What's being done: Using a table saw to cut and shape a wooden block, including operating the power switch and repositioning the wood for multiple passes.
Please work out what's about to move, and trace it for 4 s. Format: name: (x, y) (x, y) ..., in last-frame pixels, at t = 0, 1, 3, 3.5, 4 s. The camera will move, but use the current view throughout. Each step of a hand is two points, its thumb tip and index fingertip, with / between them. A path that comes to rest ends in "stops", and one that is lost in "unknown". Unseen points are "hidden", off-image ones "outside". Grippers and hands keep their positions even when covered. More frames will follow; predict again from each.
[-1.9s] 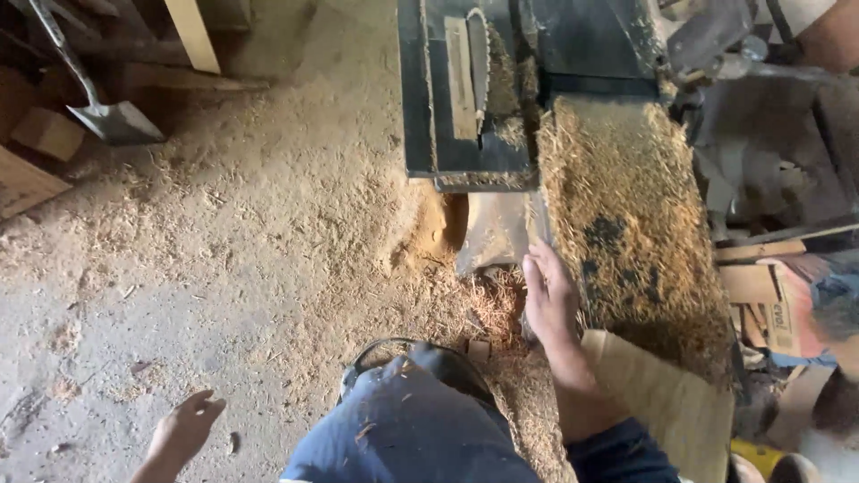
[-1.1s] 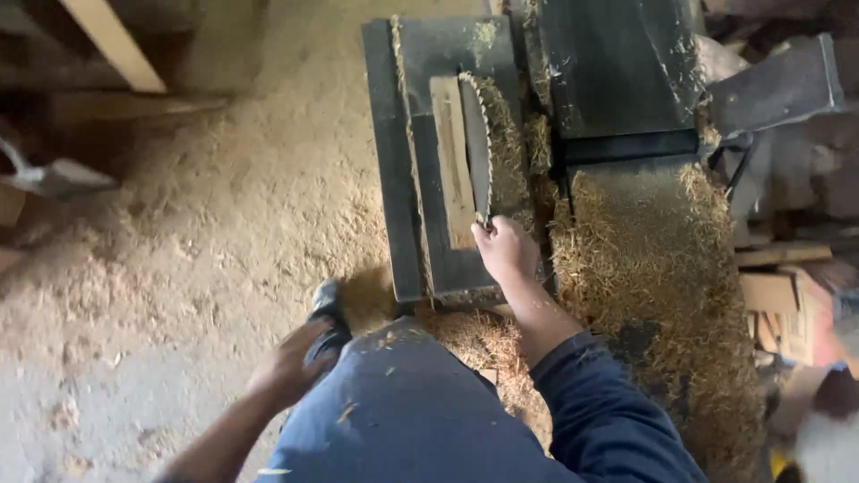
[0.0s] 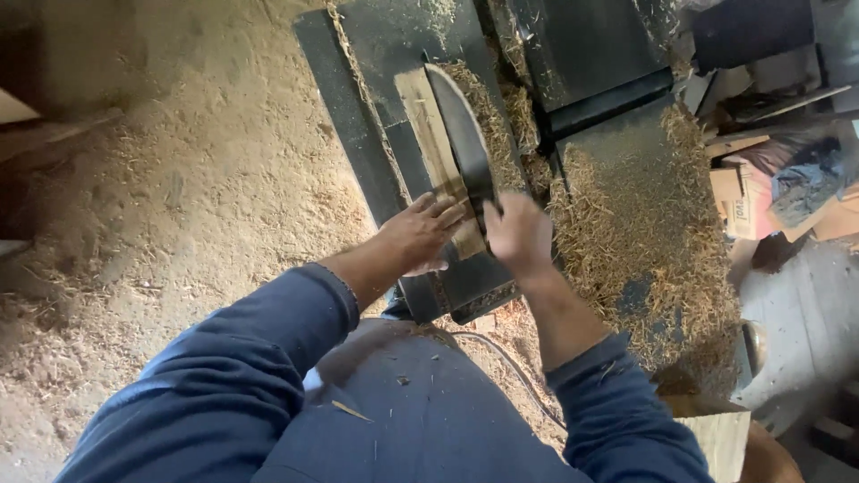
left hand: (443, 263)/(460, 220) (381, 332)/(390, 302) unknown
right hand: (483, 205)/(493, 213) (508, 198)/(502, 190) outside outside outside

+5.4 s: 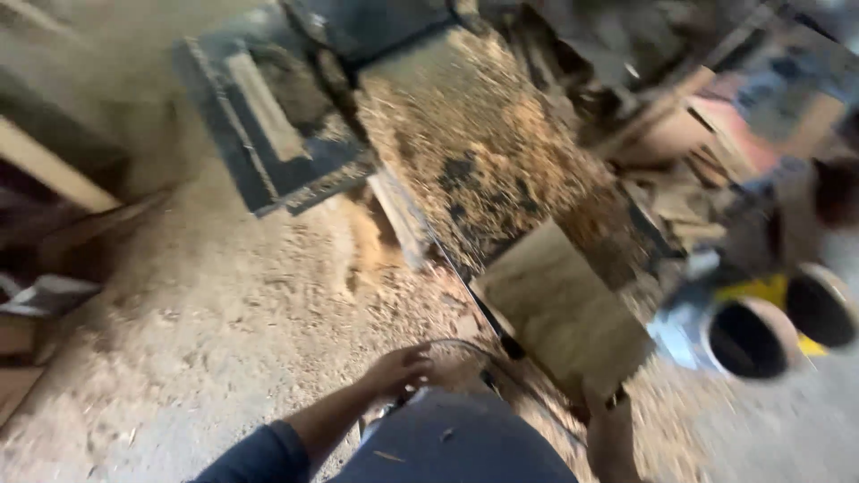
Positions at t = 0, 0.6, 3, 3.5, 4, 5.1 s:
wide rectangular wooden board: (564, 311) (562, 294) hidden (565, 286) (608, 363) (534, 226)
small wood block with bark edge: hidden hidden (770, 339) (731, 336) (620, 318) (426, 308)
left hand: (432, 365)/(434, 350) (504, 369)/(506, 348) (603, 179)/(603, 187) (648, 260)/(623, 241) (708, 464)/(678, 398) (411, 283)/(407, 287)
right hand: (584, 379)/(589, 374) (640, 342)/(641, 328) (768, 344)/(769, 348) (646, 316)/(644, 313) (536, 330)/(533, 310) (548, 298)/(550, 266)

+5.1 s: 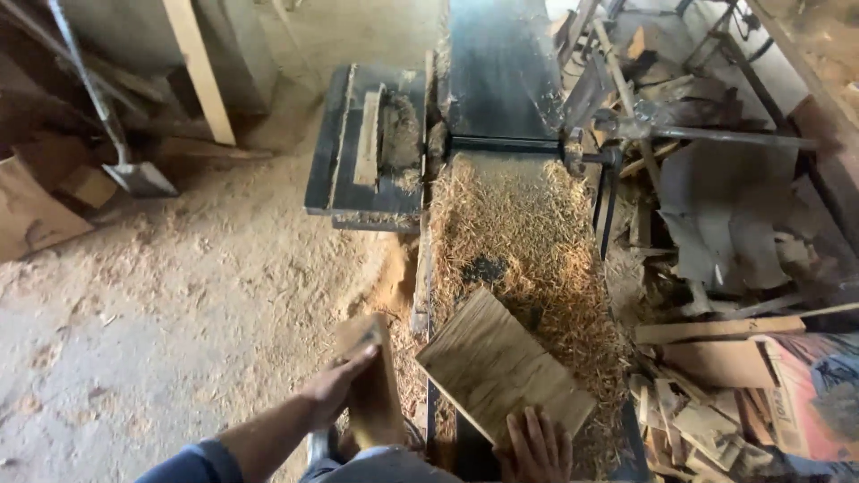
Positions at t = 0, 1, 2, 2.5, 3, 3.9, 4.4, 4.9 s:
wide rectangular wooden board: (503, 369) (495, 294) (354, 147) (305, 106) (303, 127) (297, 129) (289, 111) (270, 102)
small wood block with bark edge: (372, 380) (409, 267) (308, 205) (258, 184) (252, 182) (306, 111) (311, 135) (312, 136)
left hand: (370, 350)/(371, 350) (425, 249)/(432, 264) (310, 188)/(319, 206) (263, 165)/(273, 184) (254, 161)/(268, 178) (303, 121)/(306, 110) (285, 108)/(296, 114) (283, 133)/(277, 131)
right hand: (493, 444)/(511, 414) (539, 343)/(560, 362) (414, 193)/(440, 198) (352, 161)/(382, 173) (362, 177)/(392, 185) (354, 174)/(387, 191) (346, 160)/(383, 179) (349, 166)/(388, 183)

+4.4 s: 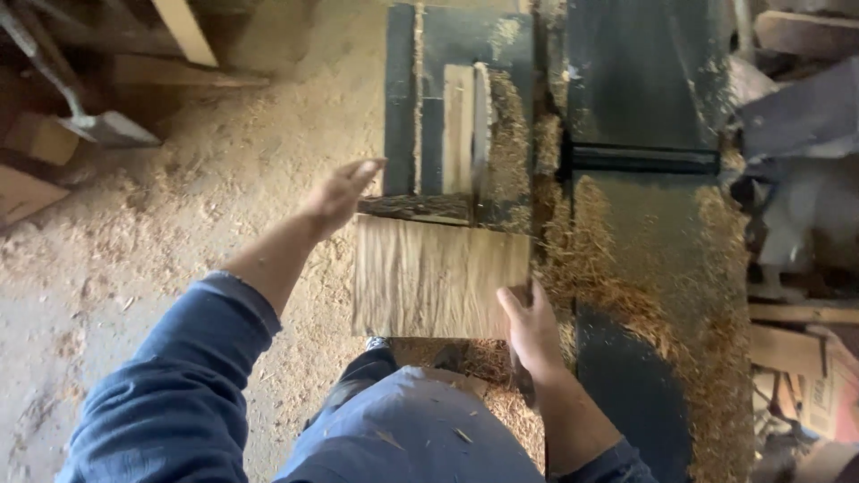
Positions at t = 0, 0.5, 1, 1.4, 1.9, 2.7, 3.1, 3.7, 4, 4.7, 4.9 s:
left hand: (375, 171)/(384, 167) (386, 232)/(359, 199) (393, 234)/(364, 202) (394, 234)/(364, 205) (394, 229)/(362, 205) (394, 233)/(362, 210) (395, 243)/(362, 219) (400, 242)/(369, 220) (392, 243)/(359, 222) stops
right hand: (490, 284)/(523, 281) (486, 281)/(526, 279) (482, 273)/(526, 274) (494, 274)/(537, 275) (498, 273)/(537, 272) (496, 277)/(535, 278) (495, 282)/(535, 282) (503, 285)/(538, 283) (510, 289)/(539, 282) (506, 299)/(535, 285) (500, 294)/(532, 282)

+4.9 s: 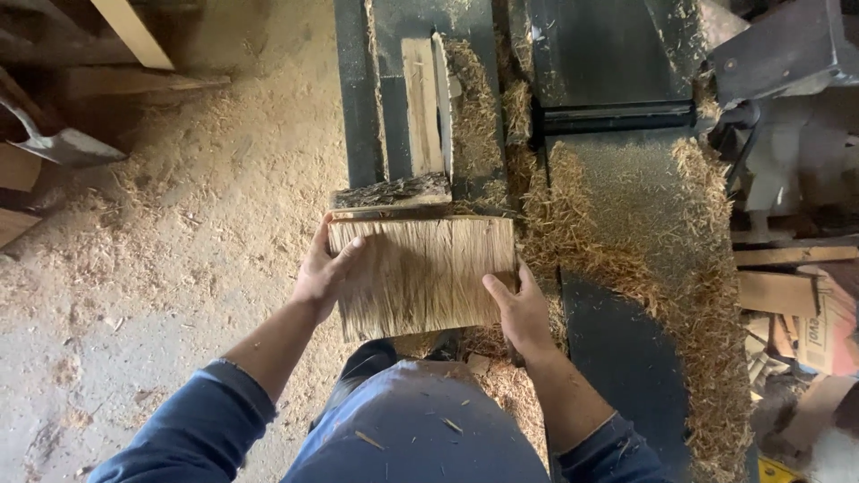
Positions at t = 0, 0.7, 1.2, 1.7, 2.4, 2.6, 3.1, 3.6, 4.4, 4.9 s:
wide rectangular wooden board: (424, 276) (421, 277) (417, 276) (419, 277) (420, 277) (419, 276) (420, 278) (421, 279) (635, 368) (631, 377)
left hand: (364, 237)/(327, 216) (353, 237)/(326, 220) (340, 245)/(336, 232) (342, 241)/(336, 230) (343, 273)/(331, 262) (343, 274)/(330, 262) (343, 273)/(333, 264) (355, 266)/(350, 266) (617, 344)/(605, 324) (629, 422)/(599, 360)
right hand: (475, 274)/(509, 258) (476, 283)/(502, 272) (485, 279)/(508, 277) (497, 290)/(506, 285) (498, 287)/(514, 284) (498, 287)/(517, 286) (498, 292)/(516, 292) (501, 307)/(517, 298) (667, 453)/(650, 459) (710, 454)/(718, 444)

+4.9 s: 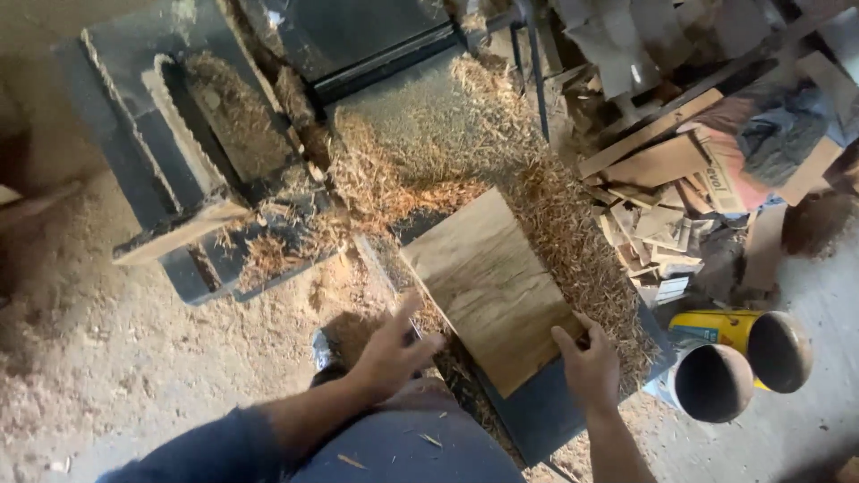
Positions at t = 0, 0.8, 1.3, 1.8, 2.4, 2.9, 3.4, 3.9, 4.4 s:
wide rectangular wooden board: (491, 290) (500, 286) (419, 279) (314, 266) (312, 256) (330, 251) stops
small wood block with bark edge: (181, 231) (181, 231) (181, 231) (181, 231) (181, 231) (181, 231) (194, 222) (178, 216) (340, 164)
left hand: (441, 332)/(414, 287) (426, 322)/(414, 311) (345, 341)/(345, 325) (232, 327)/(240, 326) (221, 313)/(238, 328) (231, 309)/(243, 313) (161, 250)/(131, 220) (147, 245)/(129, 215) (308, 186)/(304, 155)
right hand: (556, 328)/(576, 315) (558, 316)/(582, 291) (471, 301)/(484, 266) (339, 285)/(367, 243) (317, 263)/(346, 221) (348, 257)/(377, 219) (410, 260)/(429, 231) (437, 271)/(450, 245) (431, 277)/(446, 250)

